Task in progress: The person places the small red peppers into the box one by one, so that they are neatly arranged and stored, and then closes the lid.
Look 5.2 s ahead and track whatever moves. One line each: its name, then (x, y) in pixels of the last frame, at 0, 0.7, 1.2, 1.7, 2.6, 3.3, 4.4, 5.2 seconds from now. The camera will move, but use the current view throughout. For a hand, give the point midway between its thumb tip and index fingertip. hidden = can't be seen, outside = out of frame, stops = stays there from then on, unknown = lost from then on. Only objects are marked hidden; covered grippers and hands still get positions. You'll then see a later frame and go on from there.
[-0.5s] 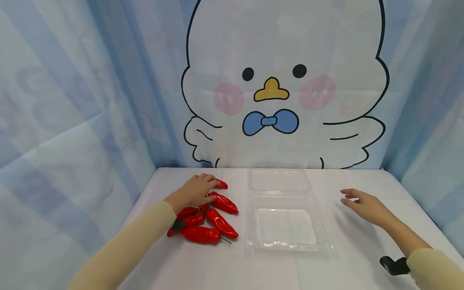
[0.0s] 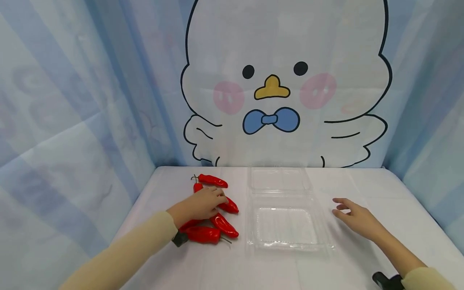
small red pepper: (223, 224) (224, 225) (225, 224) (225, 225) (223, 212) (238, 208) (265, 213) (284, 225)
left hand: (223, 209) (220, 223) (221, 223) (220, 224) (219, 213) (232, 209) (258, 213) (274, 224)
right hand: (333, 205) (321, 216) (320, 222) stops

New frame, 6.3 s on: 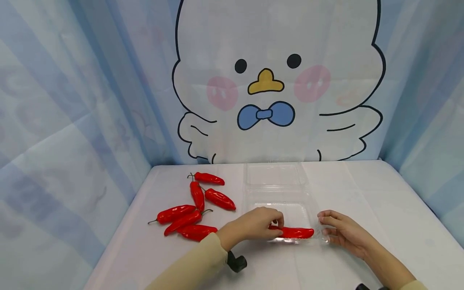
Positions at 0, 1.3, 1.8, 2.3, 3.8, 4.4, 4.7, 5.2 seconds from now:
small red pepper: (197, 233) (197, 233) hidden hidden (205, 233) (207, 227) (210, 224) (214, 219)
left hand: (281, 230) (266, 222) (251, 216) (236, 222) (216, 236) (217, 228) (218, 224) (219, 217)

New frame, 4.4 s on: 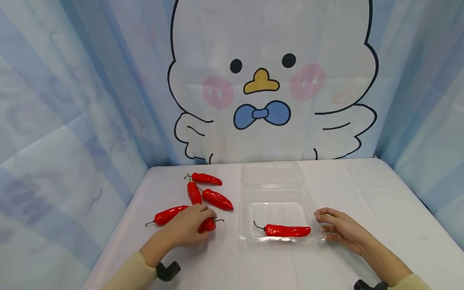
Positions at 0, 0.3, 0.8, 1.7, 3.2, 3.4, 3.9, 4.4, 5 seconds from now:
small red pepper: (202, 226) (205, 222) (210, 216) (214, 200) (248, 202) (253, 204) (264, 207) (270, 212) (280, 216)
left hand: (215, 228) (216, 223) (216, 216) (210, 204) (236, 203) (241, 203) (251, 204) (259, 207) (268, 209)

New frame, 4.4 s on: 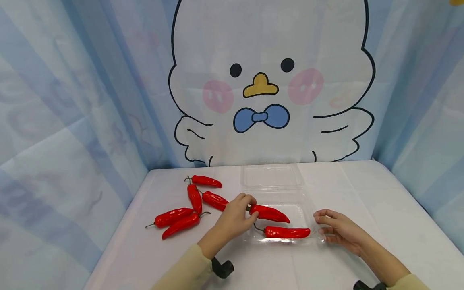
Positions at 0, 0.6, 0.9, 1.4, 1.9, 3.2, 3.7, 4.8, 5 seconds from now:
small red pepper: (270, 213) (279, 218) (283, 219) stops
left hand: (259, 209) (268, 211) (271, 212) (271, 216) (273, 218) (275, 216) (269, 205) (230, 198) (224, 199)

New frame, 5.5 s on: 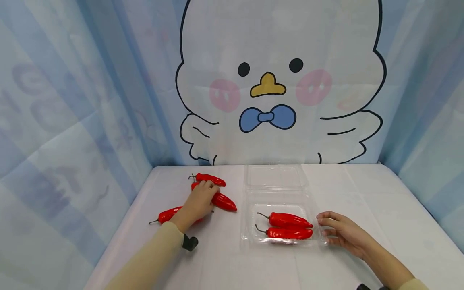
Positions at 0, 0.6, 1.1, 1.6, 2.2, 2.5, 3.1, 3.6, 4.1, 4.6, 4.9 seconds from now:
small red pepper: (222, 201) (224, 201) (224, 201) (223, 199) (222, 195) (223, 195) (227, 195) (232, 195) (237, 194) (244, 194) (249, 194)
left hand: (218, 197) (219, 200) (219, 200) (218, 199) (217, 196) (217, 196) (221, 196) (225, 196) (230, 196) (235, 195) (239, 195)

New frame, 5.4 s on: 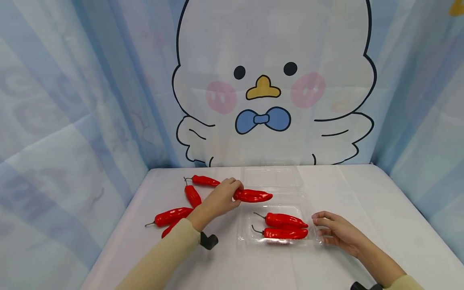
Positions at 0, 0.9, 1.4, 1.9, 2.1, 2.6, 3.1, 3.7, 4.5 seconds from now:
small red pepper: (252, 196) (260, 201) (270, 205) (275, 208) (278, 209) (284, 211) stops
left hand: (244, 196) (252, 199) (260, 203) (265, 207) (268, 209) (272, 209) (272, 210) (271, 211) (260, 213)

